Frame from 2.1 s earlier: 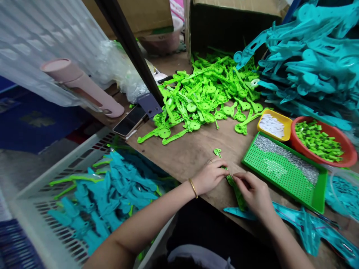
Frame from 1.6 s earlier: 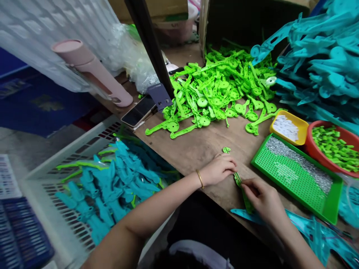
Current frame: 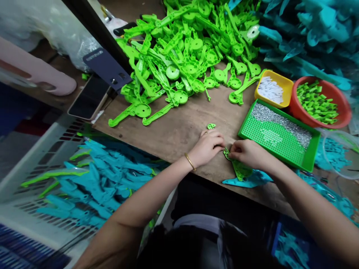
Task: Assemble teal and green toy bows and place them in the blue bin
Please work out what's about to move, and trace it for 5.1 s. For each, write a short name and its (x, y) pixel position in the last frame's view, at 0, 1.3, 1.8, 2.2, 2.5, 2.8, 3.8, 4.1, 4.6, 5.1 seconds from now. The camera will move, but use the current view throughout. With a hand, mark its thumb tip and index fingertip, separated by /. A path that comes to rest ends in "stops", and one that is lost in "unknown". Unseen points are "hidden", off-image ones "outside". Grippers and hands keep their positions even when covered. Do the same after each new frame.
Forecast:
left hand: (225, 148)/(224, 150) (224, 148)/(224, 151) (224, 149)/(224, 150) (225, 149)/(224, 151) (224, 148)/(224, 151) (226, 148)/(225, 150) (224, 150)/(226, 152) (229, 164)/(237, 164) (229, 165)/(235, 164) (236, 171)/(243, 168)
right hand: (230, 155)/(233, 157) (233, 150)/(231, 155) (232, 156)/(233, 159) (231, 155)/(233, 159) (231, 154)/(230, 155) (232, 154)/(232, 158) (236, 171)/(231, 169) (240, 172)/(237, 173) (247, 167)/(246, 170) (248, 169)/(245, 171)

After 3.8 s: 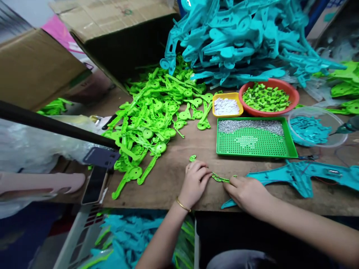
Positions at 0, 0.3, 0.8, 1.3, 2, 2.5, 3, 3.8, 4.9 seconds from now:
green bow limb half, grooved: (214, 176) (215, 176) (215, 175) (215, 176) (218, 175) (217, 175) (217, 175) (217, 175) (223, 175)
teal bow body with wires: (300, 174) (300, 174) (300, 174) (300, 174) (297, 172) (299, 171) (302, 171) (306, 168) (296, 176)
left hand: (210, 174)/(213, 175) (218, 187)/(226, 183) (220, 187)/(225, 183) (228, 190)/(233, 184) (258, 196)/(249, 181) (256, 194)/(252, 182) (255, 194)/(252, 181) (254, 195)/(253, 181) (193, 191)/(188, 178)
right hand: (230, 189)/(227, 189) (233, 189)/(232, 191) (238, 180)/(240, 183) (238, 182)/(240, 184) (252, 180)/(255, 183) (259, 181)/(258, 182) (259, 174)/(261, 178) (275, 171)/(275, 173) unknown

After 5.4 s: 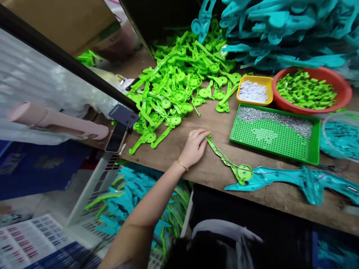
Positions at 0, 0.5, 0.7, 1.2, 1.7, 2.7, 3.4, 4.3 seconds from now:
translucent curved blade insert: hidden hidden (221, 160) (213, 156) (220, 166) (220, 166) (222, 173) (224, 171)
left hand: (206, 140)/(211, 135) (209, 145)/(212, 136) (208, 147)/(210, 138) (206, 142)/(209, 139) (207, 143)/(208, 139) (207, 144)/(205, 140) (188, 129)/(188, 129) (151, 121)/(145, 117)

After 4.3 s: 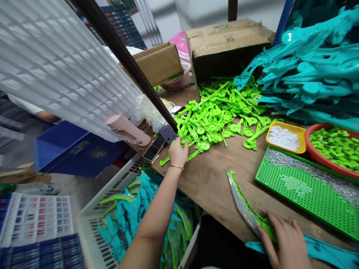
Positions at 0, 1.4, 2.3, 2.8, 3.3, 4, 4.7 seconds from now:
green bow limb half, grooved: (250, 207) (251, 207) (248, 203) (247, 203) (247, 202) (247, 190) (252, 205)
translucent curved blade insert: (245, 211) (245, 208) (242, 205) (241, 207) (241, 205) (242, 190) (248, 210)
green bow limb cover half: hidden hidden hidden hidden hidden (257, 180) (271, 197)
green bow limb with disc end: (257, 135) (255, 129) (227, 138) stops
left hand: (188, 143)/(184, 139) (249, 145)/(252, 136) (230, 119)/(227, 119) (213, 121)/(212, 120) (232, 134)/(226, 127) (263, 239)/(263, 200) (238, 177)/(233, 170)
right hand: (259, 235)/(266, 215) (265, 227)/(262, 213) (260, 226)/(260, 213) (257, 227)/(259, 213) (258, 226)/(259, 213) (260, 216)/(261, 199) (298, 239)/(287, 214)

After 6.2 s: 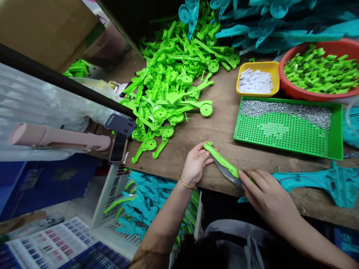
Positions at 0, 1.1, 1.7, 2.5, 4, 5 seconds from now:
green bow limb half, grooved: (228, 169) (224, 166) (223, 165) (227, 170) (223, 173) (233, 175)
teal bow body with wires: (339, 183) (331, 174) (318, 171) (308, 173) (341, 173) (356, 174)
translucent curved blade insert: (227, 174) (220, 170) (216, 166) (218, 169) (219, 176) hidden
green bow limb cover half: (227, 164) (222, 164) (219, 160) (225, 167) (223, 170) (231, 173)
left hand: (213, 152)/(210, 144) (211, 151)/(202, 144) (215, 159)/(208, 152) (205, 153)/(203, 150) (248, 187)/(241, 178) (217, 158)/(213, 151)
right hand: (246, 188)/(238, 174) (227, 172)/(235, 175) (216, 166)/(224, 170) (217, 172)/(223, 171) (256, 184)/(252, 180) (226, 177)/(230, 174)

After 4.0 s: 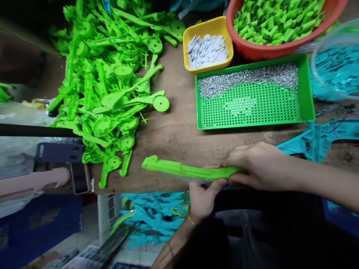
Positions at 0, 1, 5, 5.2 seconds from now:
green bow limb half, grooved: (194, 174) (201, 180) hidden hidden
teal bow body with wires: (315, 139) (332, 143) (353, 180) (358, 179)
green bow limb cover half: (194, 171) (198, 177) hidden hidden
left hand: (225, 181)/(218, 172) (173, 165)/(171, 156) (323, 164)/(333, 151) outside
right hand: (231, 176)/(228, 172) (193, 182)/(202, 173) unknown

